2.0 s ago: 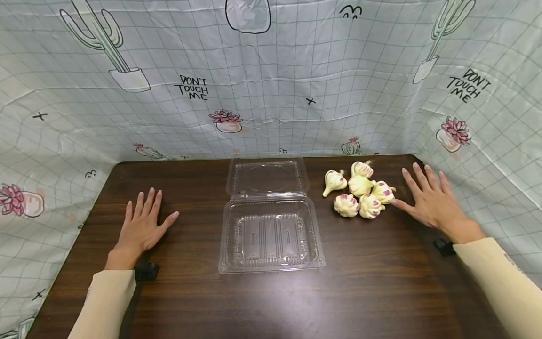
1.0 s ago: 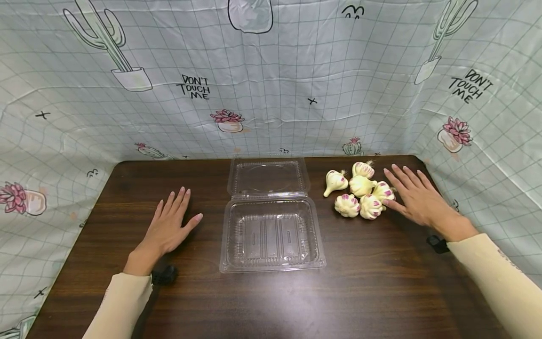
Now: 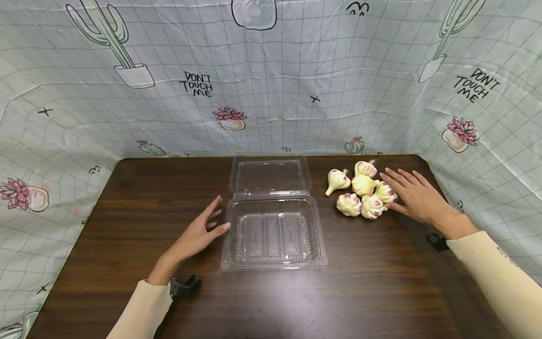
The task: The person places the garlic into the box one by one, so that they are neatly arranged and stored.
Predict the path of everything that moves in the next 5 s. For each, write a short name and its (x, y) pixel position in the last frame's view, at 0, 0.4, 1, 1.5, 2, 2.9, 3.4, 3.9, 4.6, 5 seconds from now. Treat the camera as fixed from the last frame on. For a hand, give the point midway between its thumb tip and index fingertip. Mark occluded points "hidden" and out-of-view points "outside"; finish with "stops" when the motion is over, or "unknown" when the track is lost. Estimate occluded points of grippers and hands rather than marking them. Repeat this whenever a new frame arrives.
purple-streaked garlic bulb: (385, 192) (385, 192) (387, 192) (396, 190) (399, 180) (360, 186) (329, 195) (300, 203) (273, 213) (265, 219)
right hand: (384, 191) (383, 193) (387, 193) (392, 188) (398, 178) (361, 182) (329, 192) (302, 201) (276, 211) (268, 216)

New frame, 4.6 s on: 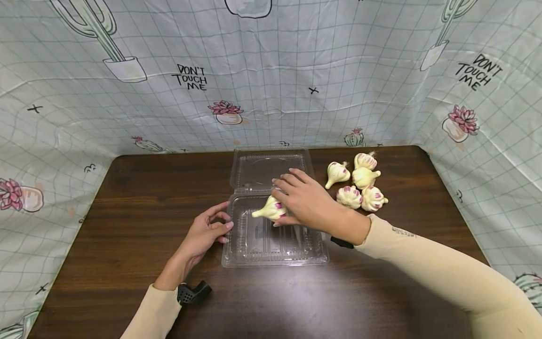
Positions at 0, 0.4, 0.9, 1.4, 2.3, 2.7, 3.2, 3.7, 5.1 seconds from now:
purple-streaked garlic bulb: (273, 209) (264, 215) (259, 219) stops
right hand: (275, 207) (268, 212) (263, 216) (261, 217) (297, 195) (326, 194) (358, 195) (365, 199) (372, 195)

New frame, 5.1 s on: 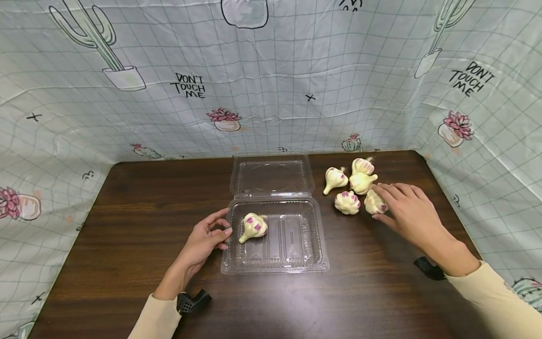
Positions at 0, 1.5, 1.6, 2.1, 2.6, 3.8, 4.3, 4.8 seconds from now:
purple-streaked garlic bulb: (375, 202) (313, 200) (308, 202) (287, 209) (281, 219) (281, 227) (285, 225) (285, 225)
right hand: (370, 200) (313, 199) (308, 201) (288, 208) (281, 216) (281, 224) (309, 214) (340, 206)

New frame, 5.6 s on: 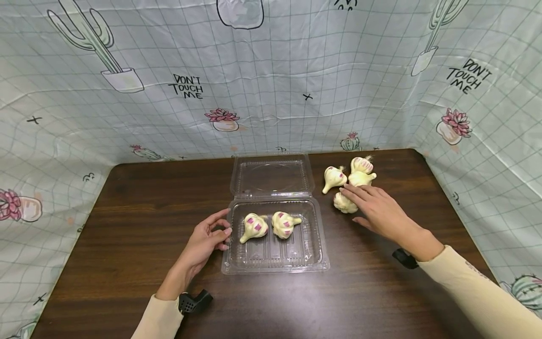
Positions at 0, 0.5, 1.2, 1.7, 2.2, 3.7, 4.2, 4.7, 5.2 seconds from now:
purple-streaked garlic bulb: (344, 202) (343, 202) (345, 203) (336, 197) (310, 208) (254, 248) stops
right hand: (349, 204) (346, 202) (346, 202) (338, 197) (314, 209) (259, 249) (255, 248) (268, 233) (311, 198)

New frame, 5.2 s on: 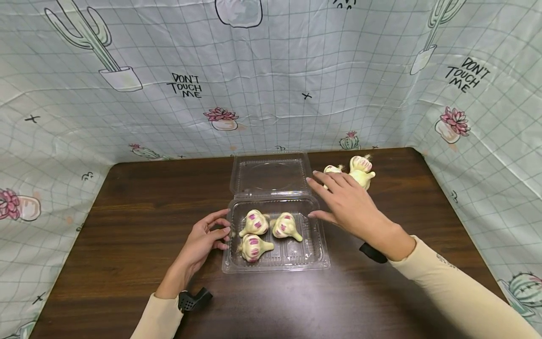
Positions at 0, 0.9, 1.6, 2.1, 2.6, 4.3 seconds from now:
pale garlic bulb: (362, 178) (362, 178) (362, 178) (354, 183) (356, 186) (319, 210)
right hand: (310, 197) (347, 182) (351, 182) (353, 184) (354, 186) (316, 209)

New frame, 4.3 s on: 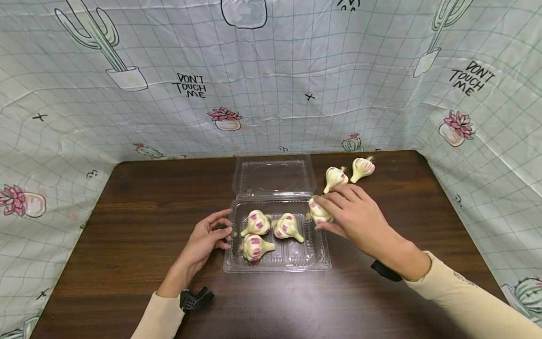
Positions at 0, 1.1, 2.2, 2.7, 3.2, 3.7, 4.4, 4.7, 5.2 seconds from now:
pale garlic bulb: (320, 210) (289, 245) (292, 249) stops
right hand: (317, 209) (288, 244) (301, 222) (328, 188) (336, 182) (336, 181) (335, 182) (337, 179) (329, 183)

